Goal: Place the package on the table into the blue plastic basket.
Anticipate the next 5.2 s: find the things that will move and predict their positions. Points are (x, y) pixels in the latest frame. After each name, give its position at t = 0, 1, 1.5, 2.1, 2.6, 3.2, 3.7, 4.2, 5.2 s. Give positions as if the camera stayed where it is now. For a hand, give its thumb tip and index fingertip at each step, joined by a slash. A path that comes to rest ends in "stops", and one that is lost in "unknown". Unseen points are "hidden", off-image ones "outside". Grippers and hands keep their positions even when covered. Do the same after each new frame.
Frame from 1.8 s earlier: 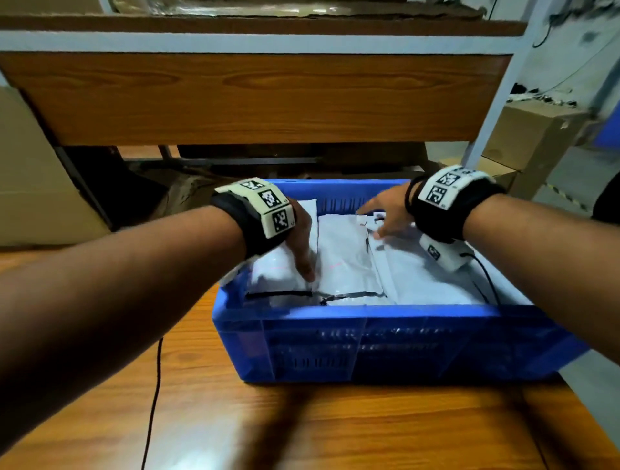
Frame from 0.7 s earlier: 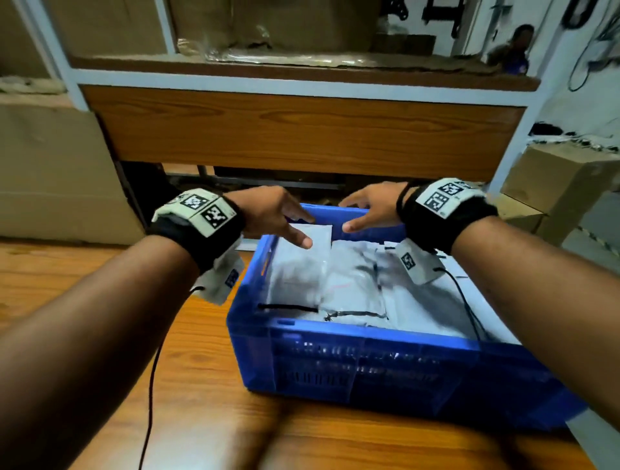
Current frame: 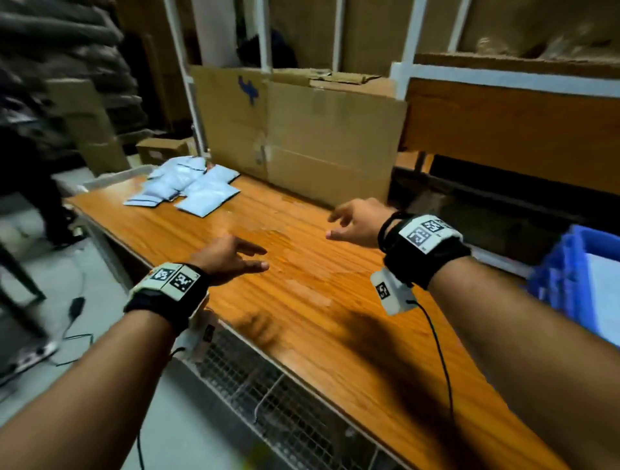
white mailer package: (207, 199) (207, 199) (206, 198) (249, 202) (245, 203) (253, 204) (262, 214) (331, 200) outside
long white mailer package: (214, 177) (214, 177) (214, 177) (221, 193) (226, 193) (229, 189) (246, 194) (295, 189) outside
left hand: (270, 265)/(267, 253) (150, 201)/(149, 199) (179, 179)/(187, 179) (204, 187)/(210, 187) (216, 207)/(220, 194) (210, 196)/(218, 194) (227, 198)/(239, 191) (272, 193)/(286, 188) outside
right hand: (321, 234)/(329, 222) (195, 210)/(205, 195) (181, 192)/(208, 183) (235, 201)/(249, 190) (216, 209)/(246, 200) (236, 214)/(251, 204) (242, 227)/(263, 211) (301, 212)/(334, 197) outside

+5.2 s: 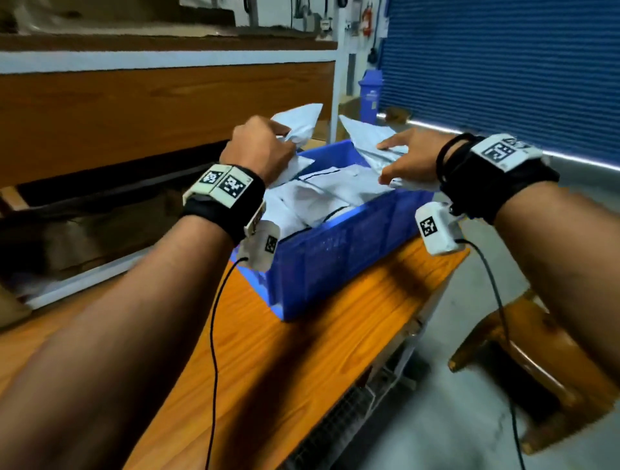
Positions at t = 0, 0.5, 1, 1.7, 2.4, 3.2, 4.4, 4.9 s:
white mailer package: (375, 148) (373, 153) (375, 177) (379, 181) (373, 184) stops
long white mailer package: (294, 136) (339, 150) (348, 182) (351, 188) (343, 187) stops
left hand: (295, 141)/(288, 130) (338, 145)/(329, 145) (359, 166)/(342, 181) (370, 170)/(340, 167) (355, 190)/(323, 176) (319, 210)/(297, 189) (116, 432)/(18, 423) unknown
right hand: (380, 176)/(380, 145) (385, 156)/(385, 149) (371, 175)/(374, 170) (376, 177)/(351, 169) (352, 181)/(330, 171) (350, 193)/(324, 180) (126, 302)/(122, 293) outside

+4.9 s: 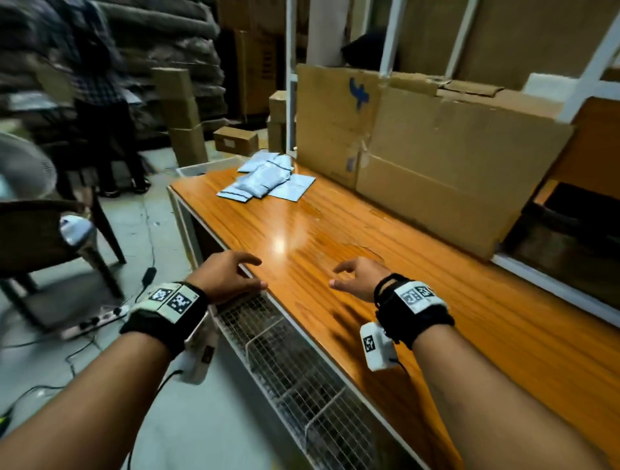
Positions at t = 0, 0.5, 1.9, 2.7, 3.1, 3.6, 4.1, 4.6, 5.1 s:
puffy white mailer package: (263, 180) (263, 180) (277, 181) (278, 180) (314, 167) (421, 197) outside outside outside
flat white mailer package: (293, 187) (293, 187) (306, 195) (310, 194) (345, 176) (466, 228) outside hidden hidden
left hand: (269, 288)/(260, 265) (242, 205)/(238, 198) (273, 191)/(273, 185) (273, 198)/(276, 189) (306, 185)/(315, 178) (405, 227)/(424, 209) outside outside outside
right hand: (328, 280)/(335, 270) (281, 216)/(291, 206) (305, 209)/(311, 212) (308, 206)/(317, 198) (344, 194)/(360, 183) (467, 260)/(508, 247) outside unknown

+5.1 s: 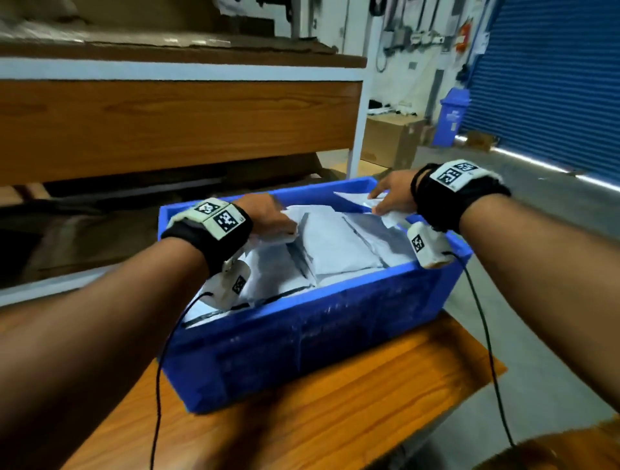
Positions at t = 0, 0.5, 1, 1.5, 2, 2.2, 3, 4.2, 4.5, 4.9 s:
puffy white mailer package: (276, 231) (279, 249) (279, 253) (274, 254) (285, 253) (284, 254) (278, 252) hidden hidden hidden
flat white mailer package: (373, 204) (390, 239) (390, 239) (390, 239) (390, 239) (390, 239) (390, 239) hidden hidden hidden
left hand: (298, 230)/(282, 227) (294, 240)/(286, 215) (302, 253)/(289, 232) (273, 265)/(263, 237) (285, 262)/(270, 233) (284, 259)/(269, 227) (253, 214)/(240, 192) unknown
right hand: (373, 211)/(373, 196) (369, 203)/(367, 198) (371, 233)/(355, 212) (315, 252)/(298, 229) (345, 241)/(335, 218) (350, 251)/(335, 226) (273, 187)/(272, 167) unknown

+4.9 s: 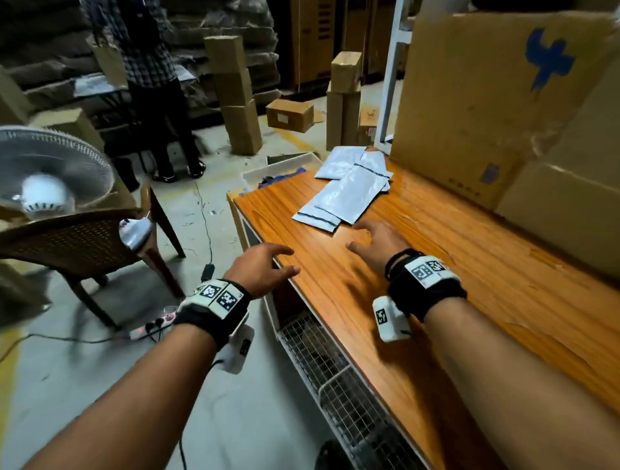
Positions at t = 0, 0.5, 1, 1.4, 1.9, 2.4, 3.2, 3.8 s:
white mailer with black stripe: (355, 192) (350, 188) (361, 187) (392, 219) (394, 227) (384, 227) (568, 303) hidden
long white mailer with black stripe: (318, 213) (324, 204) (329, 206) (336, 212) (349, 216) (348, 213) (486, 247) hidden
left hand: (301, 270)/(292, 253) (325, 210)/(318, 183) (321, 220)/(312, 208) (313, 219)/(324, 206) (343, 224)/(349, 214) (339, 228)/(350, 218) (474, 265)/(495, 250) unknown
right hand: (346, 243)/(354, 227) (344, 197)/(353, 180) (354, 198)/(355, 187) (387, 227)/(389, 212) (383, 244)/(393, 225) (355, 242)/(382, 225) (534, 315)/(570, 295) unknown

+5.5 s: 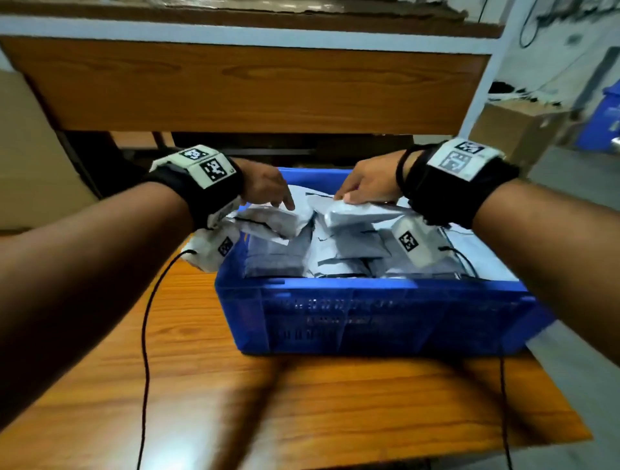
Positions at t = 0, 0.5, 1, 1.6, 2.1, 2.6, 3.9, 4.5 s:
white mailer with black stripe: (354, 210) (354, 225) (340, 240) (340, 237) (342, 234) (342, 234) (342, 234) hidden
long white mailer with black stripe: (277, 215) (277, 235) (277, 235) (274, 238) (274, 238) (274, 238) (274, 238) hidden
left hand: (277, 206)/(277, 204) (276, 216)/(297, 199) (275, 270)/(286, 239) (322, 265)/(292, 248) (325, 261)/(298, 243) (328, 245)/(328, 199) (297, 197)/(301, 168) outside
right hand: (341, 193)/(340, 197) (344, 203)/(348, 207) (342, 256)/(318, 212) (332, 222)/(322, 195) (357, 260)/(336, 207) (393, 250)/(375, 207) (328, 184)/(328, 159) (14, 229)/(42, 210)

